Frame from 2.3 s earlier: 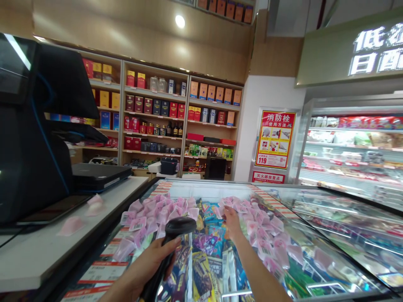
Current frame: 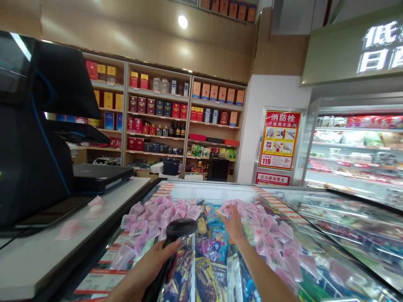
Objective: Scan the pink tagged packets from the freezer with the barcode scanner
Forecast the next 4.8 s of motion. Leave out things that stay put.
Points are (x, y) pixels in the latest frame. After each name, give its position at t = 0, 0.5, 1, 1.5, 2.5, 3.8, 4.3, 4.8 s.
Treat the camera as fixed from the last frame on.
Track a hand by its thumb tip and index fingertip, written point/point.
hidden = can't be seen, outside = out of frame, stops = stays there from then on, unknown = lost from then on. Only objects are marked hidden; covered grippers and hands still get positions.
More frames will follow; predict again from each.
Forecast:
black and yellow barcode scanner: (173, 241) (172, 245) (158, 246) (169, 249) (172, 251) (181, 264) (179, 265) (174, 268)
pink jelly cup: (225, 211) (213, 217) (193, 213) hidden hidden hidden hidden hidden
pink jelly cup: hidden (236, 220) (236, 220) (235, 218) (207, 223) hidden hidden hidden
pink jelly cup: hidden hidden hidden hidden hidden hidden (251, 251) (219, 232)
left hand: (182, 237)/(177, 259) (184, 241)/(178, 259) (169, 241)/(163, 264) (180, 245)/(172, 271) (184, 245)/(177, 267) (192, 256)/(187, 277) (187, 259)/(185, 276) (185, 264)/(182, 279)
right hand: (227, 216)/(225, 208) (217, 225)/(213, 211) (195, 217)/(195, 208) (233, 220)/(238, 209) (207, 226)/(211, 210) (254, 245)/(250, 230) (254, 258)/(250, 242) (222, 230)/(218, 226)

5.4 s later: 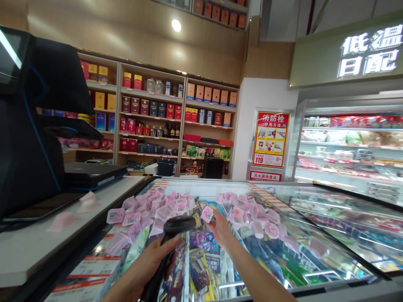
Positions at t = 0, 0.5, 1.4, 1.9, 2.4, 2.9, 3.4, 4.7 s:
black and yellow barcode scanner: (171, 238) (162, 232) (175, 240) (174, 240) (159, 237) (173, 235) (176, 237) (165, 235)
pink jelly cup: (207, 215) (191, 207) hidden hidden hidden hidden hidden hidden
pink jelly cup: hidden hidden (210, 217) (204, 216) (194, 211) (193, 210) (193, 210) hidden
pink jelly cup: hidden hidden hidden hidden hidden hidden (219, 211) (193, 209)
left hand: (180, 234)/(175, 253) (173, 227)/(168, 247) (186, 234)/(180, 254) (185, 235)/(179, 257) (170, 232)/(163, 256) (183, 232)/(177, 252) (186, 233)/(180, 257) (176, 232)/(170, 255)
right hand: (214, 210)/(210, 211) (206, 208)/(204, 201) (218, 223)/(212, 208) (208, 222)/(206, 205) (195, 217)/(196, 206) (226, 215)/(228, 203) (224, 218)/(222, 201) (196, 214)/(195, 203)

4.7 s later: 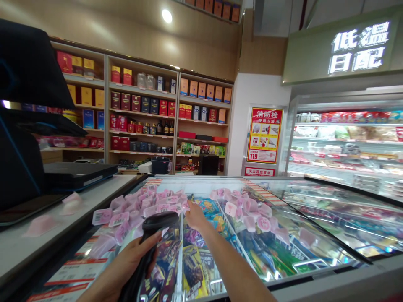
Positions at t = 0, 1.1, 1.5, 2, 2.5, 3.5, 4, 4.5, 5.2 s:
black and yellow barcode scanner: (152, 235) (149, 238) (123, 239) hidden hidden (163, 236) (172, 236) (161, 220) (157, 221)
pink jelly cup: hidden (199, 230) (178, 230) (53, 228) (54, 225) (55, 220) stops
pink jelly cup: hidden hidden hidden hidden hidden (219, 213) (206, 209) (193, 208) (193, 208)
left hand: (163, 231)/(156, 256) (159, 233)/(154, 255) (138, 233)/(135, 251) unknown
right hand: (189, 211)/(188, 201) (201, 224)/(204, 226) (179, 227)/(184, 227) (62, 228)/(60, 226) (86, 234)/(87, 232) (222, 212)/(223, 213) (212, 209)/(213, 214) (206, 199)/(206, 205) (211, 194)/(210, 190)

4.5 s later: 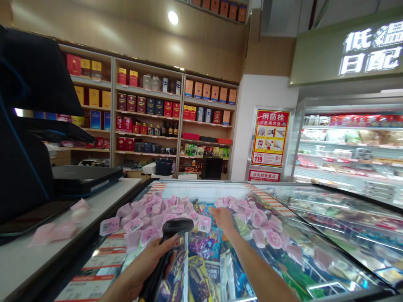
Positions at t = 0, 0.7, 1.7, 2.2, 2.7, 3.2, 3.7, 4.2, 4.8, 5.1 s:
black and yellow barcode scanner: (169, 238) (165, 238) (173, 241) (159, 235) (173, 229) (177, 227) (178, 236) (173, 244) (186, 252) (187, 255)
pink jelly cup: (204, 224) (204, 224) (204, 224) (182, 232) hidden hidden hidden hidden hidden hidden
pink jelly cup: hidden hidden hidden hidden hidden (217, 202) (212, 211) (201, 217) (202, 223) (202, 223)
left hand: (180, 234)/(174, 252) (173, 233)/(169, 250) (184, 237)/(178, 259) (169, 232)/(166, 252) (181, 227)/(177, 246) (187, 221)/(184, 233) (187, 229)/(182, 245) (185, 237)/(177, 258) (197, 246)/(189, 266) (198, 250)/(191, 270)
right hand: (213, 209)/(213, 215) (218, 202)/(216, 198) unknown

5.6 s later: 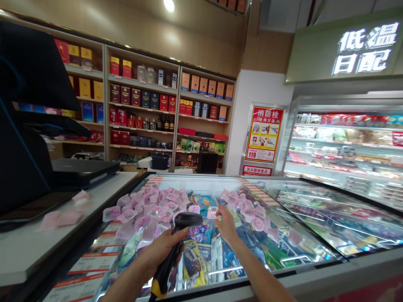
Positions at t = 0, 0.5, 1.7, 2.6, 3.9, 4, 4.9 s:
black and yellow barcode scanner: (180, 232) (179, 225) (181, 219) (180, 222) (178, 215) (178, 215) (175, 217)
pink jelly cup: hidden hidden hidden hidden hidden (219, 194) (206, 206)
left hand: (188, 226)/(183, 242) (189, 219)/(185, 232) (190, 214)/(187, 227) (189, 215)/(186, 228) (186, 211)/(181, 226) stops
right hand: (218, 219)/(216, 217) (213, 218)/(212, 217) (232, 205)/(228, 204) (215, 201)/(211, 205) (224, 201)/(222, 195) (222, 202)/(221, 196) (208, 212)/(208, 203)

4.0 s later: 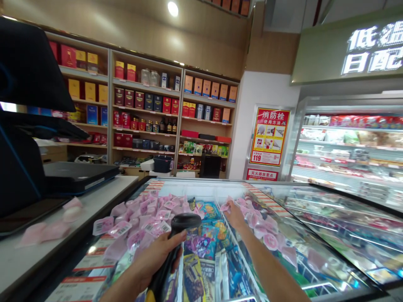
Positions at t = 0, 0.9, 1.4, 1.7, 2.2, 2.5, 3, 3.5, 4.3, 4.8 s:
black and yellow barcode scanner: (177, 234) (173, 238) (182, 222) (190, 218) (181, 221) (181, 223) (183, 226) (189, 231) (184, 232) (167, 228)
pink jelly cup: (225, 207) (210, 224) (198, 218) (200, 227) (200, 227) (200, 227) (200, 227) (200, 227) (200, 227) (185, 223)
pink jelly cup: hidden hidden hidden hidden hidden hidden (228, 208) (221, 218) (214, 216) hidden
left hand: (187, 230)/(180, 247) (187, 231)/(183, 248) (192, 217)/(188, 230) (198, 213)/(194, 226) (191, 214)/(187, 225) (191, 218)/(186, 230) (192, 221)/(188, 233) (199, 227)/(192, 242) (196, 228)/(191, 239) (179, 223)/(176, 235)
right hand: (227, 213)/(226, 206) (212, 225)/(212, 214) (202, 221)/(202, 209) (227, 209)/(221, 198) (231, 204)/(226, 203) (231, 206)/(227, 206) (227, 210)/(226, 206) (225, 211)/(223, 216) (220, 213)/(217, 214) (194, 208)/(195, 204)

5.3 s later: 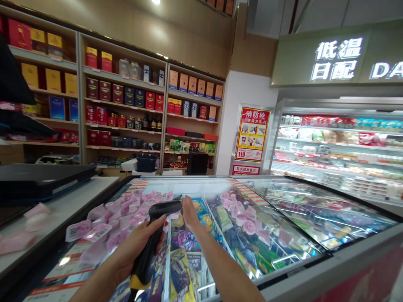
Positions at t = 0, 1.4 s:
black and yellow barcode scanner: (157, 221) (177, 229)
left hand: (167, 217)/(166, 230) (187, 222)/(184, 236)
right hand: (183, 203)/(183, 195) (209, 219)/(213, 207)

